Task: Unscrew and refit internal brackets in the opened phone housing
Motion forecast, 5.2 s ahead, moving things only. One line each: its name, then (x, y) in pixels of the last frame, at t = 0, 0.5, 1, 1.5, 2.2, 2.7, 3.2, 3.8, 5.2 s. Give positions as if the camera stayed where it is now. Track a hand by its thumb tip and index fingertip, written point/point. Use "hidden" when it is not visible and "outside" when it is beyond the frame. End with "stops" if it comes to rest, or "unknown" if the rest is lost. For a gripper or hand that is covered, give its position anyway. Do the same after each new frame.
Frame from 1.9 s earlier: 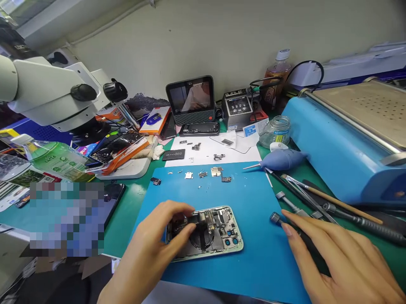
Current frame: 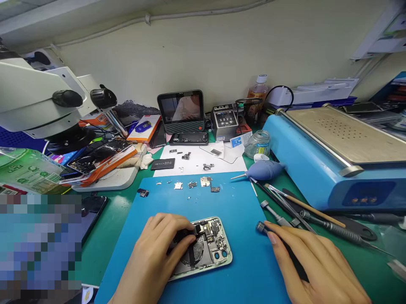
left hand: (189, 233)/(193, 232) (188, 232)/(195, 228) (186, 232)/(195, 234) (184, 235)/(195, 235) (186, 236)/(196, 229) (187, 234)/(195, 233) (185, 237)/(193, 239) (185, 235)/(196, 237) (185, 244)/(193, 237)

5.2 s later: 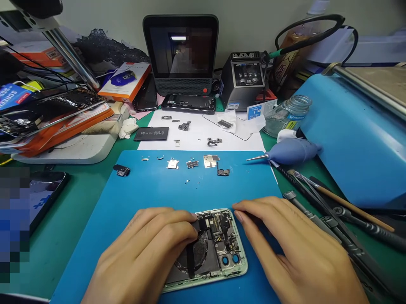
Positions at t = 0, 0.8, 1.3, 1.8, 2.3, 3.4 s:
opened pale green phone housing: (199, 252) (200, 251) (200, 251) (174, 263) (168, 256) (165, 259)
phone logic board: (204, 225) (204, 225) (204, 223) (180, 230) (177, 221) (176, 223)
left hand: (181, 242)/(193, 234) (181, 236)/(195, 235) (179, 239)/(198, 237) (134, 230)/(143, 226) (153, 241)/(167, 230) (138, 246)/(160, 234)
right hand: (246, 213)/(235, 210) (247, 216)/(235, 214) (246, 213)/(235, 215) (225, 230)/(208, 208) (195, 225)/(183, 213) (200, 224)/(185, 217)

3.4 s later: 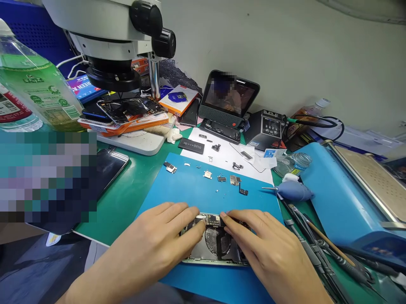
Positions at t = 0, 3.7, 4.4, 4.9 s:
opened pale green phone housing: (213, 241) (222, 243) (232, 247) (239, 252)
phone logic board: (214, 220) (238, 233) stops
right hand: (235, 225)/(221, 218) (274, 264)/(262, 257) (270, 263)/(258, 260) (281, 262)/(264, 255)

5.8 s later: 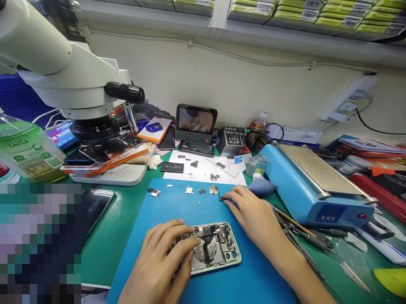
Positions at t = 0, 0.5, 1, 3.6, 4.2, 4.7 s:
small black L-shaped bracket: (222, 198) (232, 209) (250, 202) (243, 227) stops
left hand: (181, 245)/(199, 241) (181, 249)/(191, 241) (179, 247)/(190, 237) unknown
right hand: (228, 199)/(224, 198) (240, 209)/(234, 209) (256, 202)/(251, 207) (250, 230)/(246, 231) (255, 227)/(247, 223) (249, 223)/(247, 224)

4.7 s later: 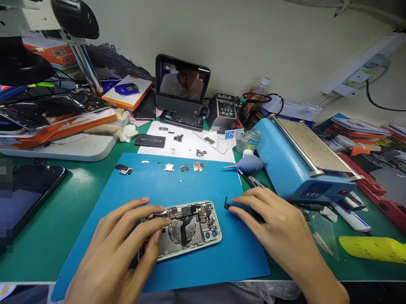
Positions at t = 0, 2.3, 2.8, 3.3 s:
small black L-shaped bracket: (227, 205) (208, 222) (206, 223) (206, 226)
right hand: (236, 200)/(233, 201) (219, 227)/(210, 217) (219, 226)/(208, 218) (219, 233)/(205, 220)

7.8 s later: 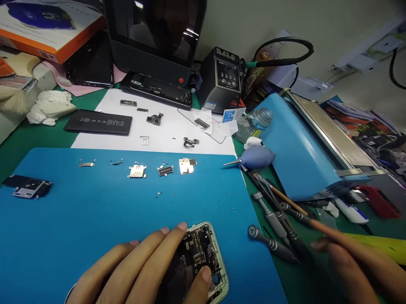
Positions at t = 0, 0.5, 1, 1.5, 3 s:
gray precision screwdriver: (294, 237) (294, 237) (290, 228) (275, 199) (245, 250)

